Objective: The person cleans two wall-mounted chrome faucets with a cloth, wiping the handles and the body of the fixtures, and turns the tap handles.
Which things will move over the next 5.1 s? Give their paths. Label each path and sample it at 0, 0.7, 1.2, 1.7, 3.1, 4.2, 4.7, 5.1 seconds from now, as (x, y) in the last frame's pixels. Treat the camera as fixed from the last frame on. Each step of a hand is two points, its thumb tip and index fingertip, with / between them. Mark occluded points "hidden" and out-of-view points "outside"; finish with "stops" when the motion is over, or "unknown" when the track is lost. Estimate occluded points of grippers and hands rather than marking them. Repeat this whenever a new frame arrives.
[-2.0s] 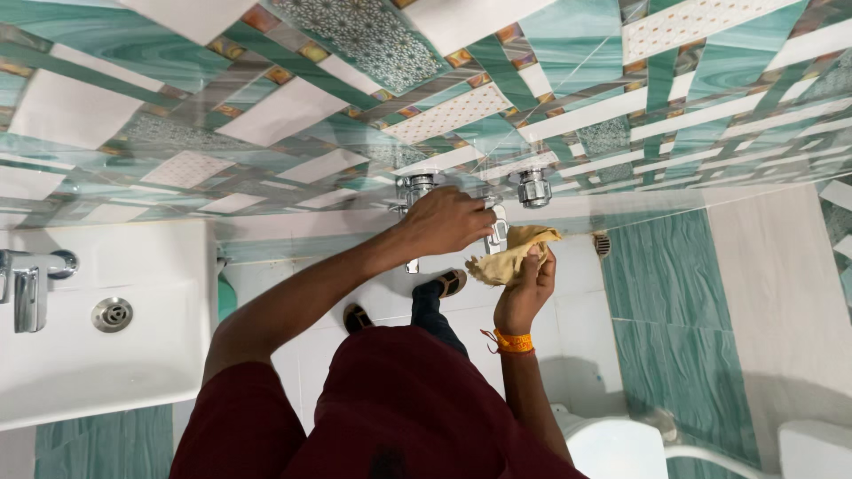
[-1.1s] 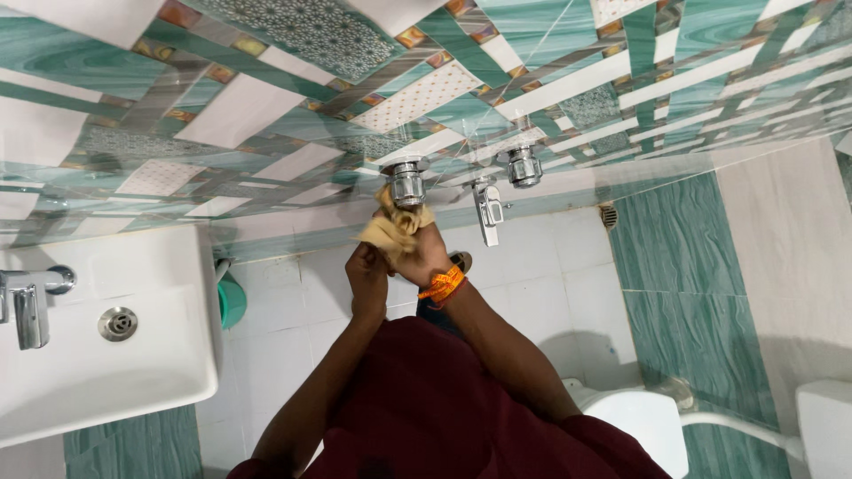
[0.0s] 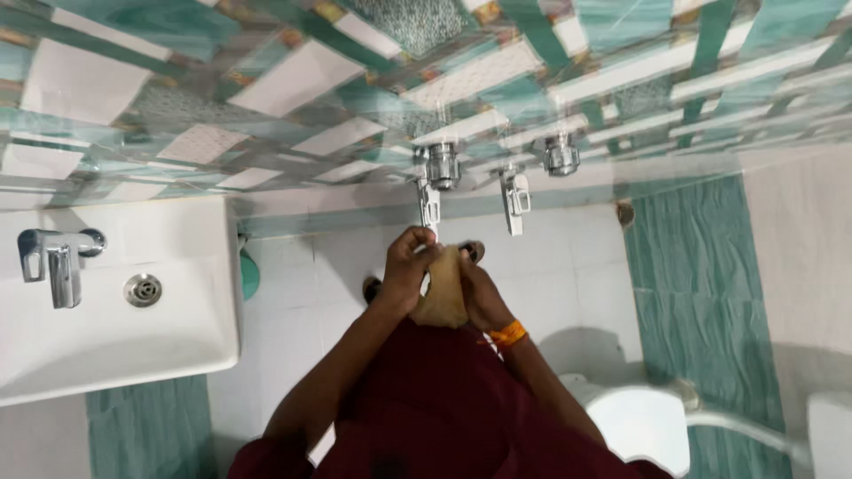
tan cleaning cloth: (442, 289) (433, 240) (513, 179) (464, 190) (449, 163) (432, 195) (411, 193) (482, 231)
left hand: (438, 252)/(431, 242) (415, 207)/(424, 209) (403, 240)/(410, 232) (432, 199)/(420, 168) (422, 173)/(421, 143) (452, 193)/(438, 159) (449, 190)/(427, 156) (455, 171)/(444, 145)
right hand: (464, 258)/(440, 260) (446, 258)/(443, 260) (512, 191)/(522, 160) (472, 176)/(470, 158) (455, 185)/(456, 161) (431, 169)/(415, 175) (422, 214)/(419, 190) (494, 219)/(461, 222)

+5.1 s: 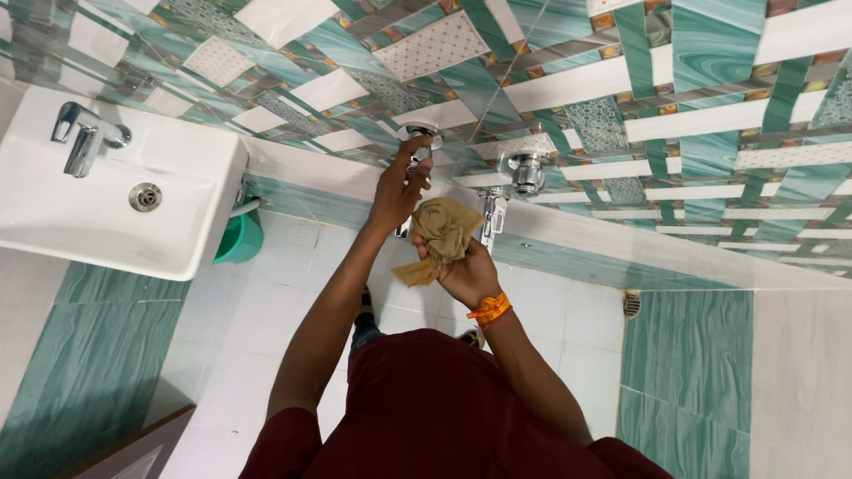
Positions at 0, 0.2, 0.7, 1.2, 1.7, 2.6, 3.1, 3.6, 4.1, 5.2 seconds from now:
left hand: (428, 164)/(427, 140) (435, 161)/(431, 140) (434, 165)/(433, 142) (436, 168)/(434, 141) (436, 169)/(432, 143) (434, 167)/(428, 142) (433, 168)/(427, 143) (435, 167)/(430, 142) (422, 151)/(419, 138) (419, 142)/(415, 132)
right hand: (457, 225)/(427, 218) (468, 219)/(434, 210) (472, 213)/(433, 203) (474, 212)/(435, 203) (471, 216)/(435, 205) (472, 227)/(440, 208) (475, 226)/(444, 208) (481, 227)/(446, 207) (480, 230)/(447, 208) (484, 233)/(453, 211)

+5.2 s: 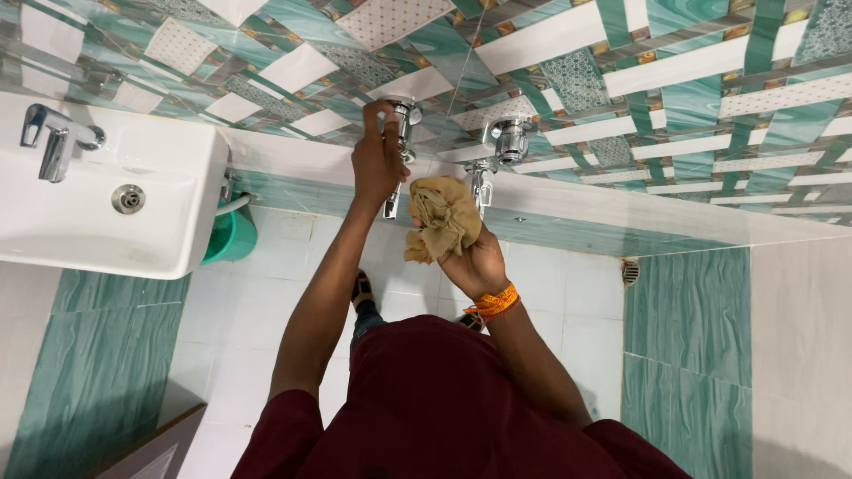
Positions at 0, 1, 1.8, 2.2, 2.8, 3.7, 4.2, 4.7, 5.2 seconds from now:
tan cleaning cloth: (443, 217) (448, 215) (449, 217) (445, 216) (445, 212) (442, 209) (442, 211) (409, 129) (389, 128)
left hand: (395, 120)/(391, 111) (415, 141)/(410, 116) (415, 146)/(389, 118) (412, 130)/(396, 109) (370, 132)/(389, 109) (371, 134)/(386, 113) (371, 136)/(386, 114) (370, 139)/(377, 121) (377, 188)/(387, 184)
right hand: (468, 209)/(435, 189) (470, 212)/(439, 193) (471, 213)/(439, 193) (466, 212)/(435, 192) (467, 207)/(434, 190) (463, 205)/(428, 188) (464, 208)/(429, 193) (411, 149)/(411, 122) (386, 156)/(376, 133)

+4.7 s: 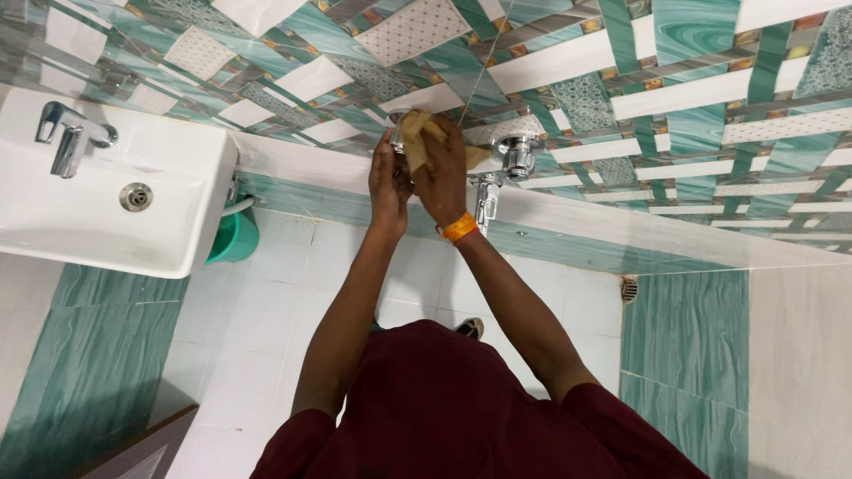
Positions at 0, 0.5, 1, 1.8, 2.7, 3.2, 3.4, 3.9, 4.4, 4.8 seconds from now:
tan cleaning cloth: (423, 137) (404, 134) (431, 165) (455, 217) (538, 168) (542, 170) (544, 169) (531, 160) (521, 164) (524, 163)
left hand: (385, 144)/(392, 128) (387, 193)/(397, 189) (356, 250)/(364, 247) (392, 147)/(393, 147) (406, 167)/(426, 133) (423, 148)/(412, 125) (428, 155)/(430, 136) (428, 183)/(385, 145) (419, 175)/(388, 142) (422, 145)/(407, 121)
right hand: (424, 157)/(426, 130) (399, 162)/(391, 139) (434, 168)/(428, 158) (476, 213)/(456, 203) (529, 176)/(537, 166) (533, 177)/(540, 172) (535, 175)/(542, 168) (524, 175)/(537, 159) (514, 190)/(515, 167) (516, 194)/(520, 168)

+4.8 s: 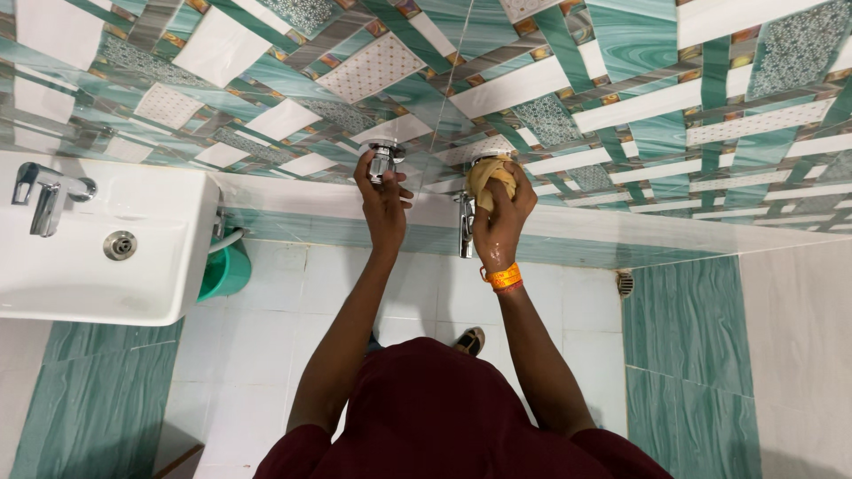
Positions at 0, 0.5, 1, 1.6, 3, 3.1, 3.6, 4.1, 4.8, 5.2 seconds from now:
tan cleaning cloth: (490, 180) (427, 233) (417, 241) (415, 242) (417, 242) (417, 242) (419, 243) (421, 246) (500, 180) (499, 184)
left hand: (389, 173)/(372, 151) (380, 178)/(365, 156) (381, 181)/(365, 154) (388, 176)/(375, 156) (388, 191)/(398, 168) (388, 197)/(397, 162) (401, 280)/(377, 247) (385, 221)/(352, 194) (395, 203)/(383, 179) (401, 236)/(389, 212)
right hand: (486, 209)/(486, 185) (452, 222)/(429, 208) (442, 229)/(415, 216) (442, 228)/(412, 220) unknown

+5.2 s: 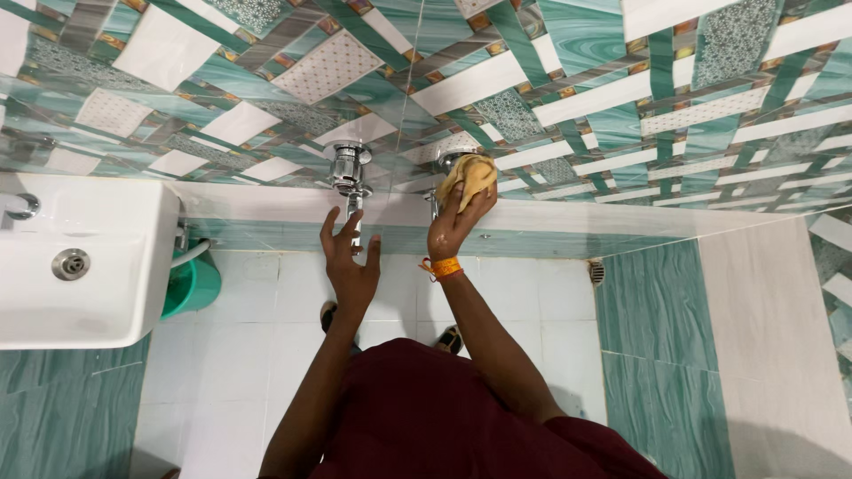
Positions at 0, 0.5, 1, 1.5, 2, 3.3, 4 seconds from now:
tan cleaning cloth: (470, 178) (444, 220) (496, 203) (484, 236) (468, 244) (442, 234) (449, 248)
left hand: (376, 237)/(361, 213) (378, 280)/(372, 262) (389, 293)/(388, 278) (397, 295)/(399, 282) (387, 289)/(388, 278) (370, 253)/(423, 247) (350, 245)/(400, 230)
right hand: (455, 187)/(478, 169) (460, 198)/(445, 194) (488, 206)/(493, 192) (488, 235)/(480, 233) (472, 242)/(467, 232) (439, 250)/(438, 236) (444, 252)/(448, 238)

